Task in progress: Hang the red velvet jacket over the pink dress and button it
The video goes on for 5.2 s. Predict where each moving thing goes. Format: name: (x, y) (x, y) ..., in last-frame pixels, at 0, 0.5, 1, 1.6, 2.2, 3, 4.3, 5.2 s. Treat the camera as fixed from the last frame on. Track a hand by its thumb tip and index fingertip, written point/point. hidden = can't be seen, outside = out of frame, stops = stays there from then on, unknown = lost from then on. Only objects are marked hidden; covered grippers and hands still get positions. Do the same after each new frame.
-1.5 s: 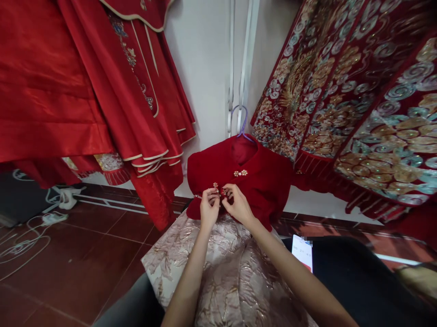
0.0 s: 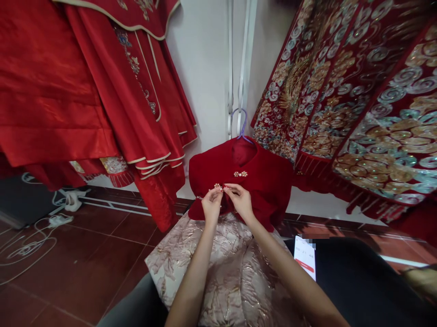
left hand: (223, 192)/(221, 188) (224, 191)/(222, 188) (221, 193)/(220, 190) (222, 214)/(220, 205) (225, 219)/(224, 213) (224, 216)/(223, 212) (225, 215)/(222, 215) (221, 192)/(221, 190)
right hand: (226, 189)/(225, 186) (227, 188)/(226, 185) (224, 188)/(223, 185) (233, 214)/(234, 207) (233, 217)/(233, 214) (228, 211)/(227, 210) (228, 215)/(231, 213) (240, 224)/(240, 220)

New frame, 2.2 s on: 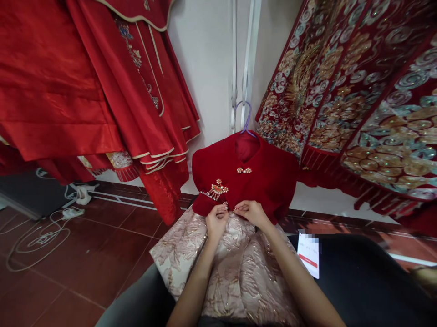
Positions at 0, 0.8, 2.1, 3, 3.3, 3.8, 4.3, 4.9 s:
red velvet jacket: (244, 177) (244, 177) (245, 176) (244, 179) (244, 178) (248, 181) (247, 182) (243, 151)
left hand: (228, 213)/(227, 207) (227, 210)/(226, 206) (228, 210)/(226, 209) (224, 187)/(224, 185) (232, 184)/(235, 184) (245, 172)/(245, 171) (250, 172)/(250, 173) (211, 154)/(220, 141)
right hand: (236, 212)/(236, 209) (231, 206)/(230, 204) (231, 210)/(234, 208) (243, 218)/(243, 214) (242, 219)/(242, 216) (256, 218)/(254, 215) (259, 208)/(257, 207) unknown

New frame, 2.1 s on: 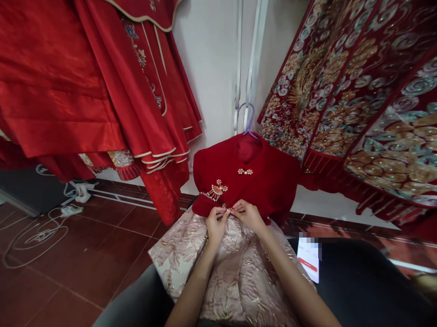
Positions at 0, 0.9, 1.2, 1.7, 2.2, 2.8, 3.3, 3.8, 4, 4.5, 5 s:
red velvet jacket: (246, 178) (246, 180) (246, 180) (250, 182) (252, 183) (247, 152) (247, 152) (243, 160) (237, 163) (175, 214) (218, 254)
left hand: (228, 211)/(226, 211) (224, 188)/(224, 186) (233, 185)/(236, 185) (247, 174)/(246, 173) (251, 174)/(251, 175) (213, 154)/(222, 142) (206, 152)/(216, 140) (191, 154)/(195, 149) (191, 170)/(195, 172) (171, 214)/(173, 216) (241, 246)/(244, 250)
right hand: (231, 211)/(234, 209) (243, 220)/(243, 216) (242, 221)/(243, 218) (256, 220)/(255, 218) (259, 210)/(258, 209) unknown

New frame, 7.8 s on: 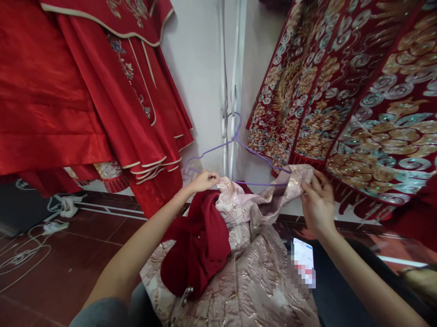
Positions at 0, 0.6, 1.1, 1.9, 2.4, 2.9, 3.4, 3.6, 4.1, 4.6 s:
left hand: (218, 180)/(219, 185) (223, 179)/(222, 186) (183, 172)/(185, 174) (180, 174)/(183, 176) (203, 149)/(204, 151) (209, 189)/(201, 183) (201, 224)/(200, 227) (198, 226)/(197, 225) (202, 219)/(201, 220) (196, 215)/(196, 217)
right hand: (302, 182)/(312, 173) (272, 159)/(272, 157) (272, 156)/(275, 162) (272, 157)/(275, 162) (265, 158)/(269, 166) stops

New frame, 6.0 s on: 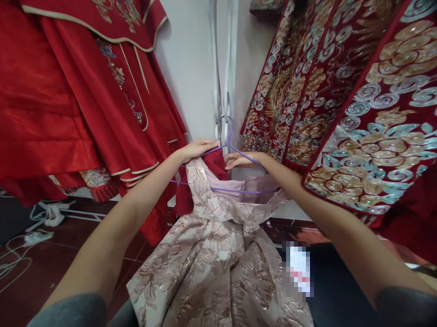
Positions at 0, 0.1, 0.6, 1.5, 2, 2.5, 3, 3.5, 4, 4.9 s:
red velvet jacket: (213, 164) (214, 165) (230, 168) (234, 170) (235, 171) (218, 173) stops
left hand: (221, 143)/(222, 150) (221, 143)/(220, 150) (214, 138)/(214, 147) (213, 153)/(203, 158) (214, 154)/(204, 160) stops
right hand: (224, 166)/(223, 165) (226, 168)/(228, 167) (239, 164)/(247, 159) (284, 165)/(284, 160) (274, 156)/(281, 155) (287, 217)/(287, 211) (296, 180)/(294, 183) unknown

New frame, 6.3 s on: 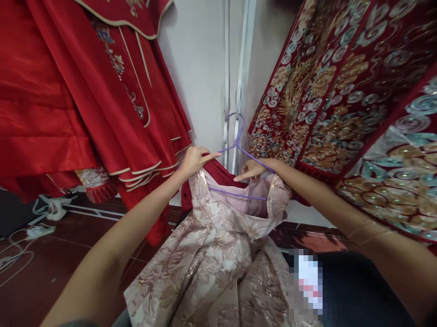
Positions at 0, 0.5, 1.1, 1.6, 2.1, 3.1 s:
red velvet jacket: (220, 174) (223, 174) (222, 175) (217, 173) (225, 175) (244, 171)
right hand: (237, 183)/(247, 183) (232, 172)/(237, 174) (276, 157)/(274, 154) (233, 185)/(235, 187) (235, 176)/(239, 179) (306, 161)/(295, 160)

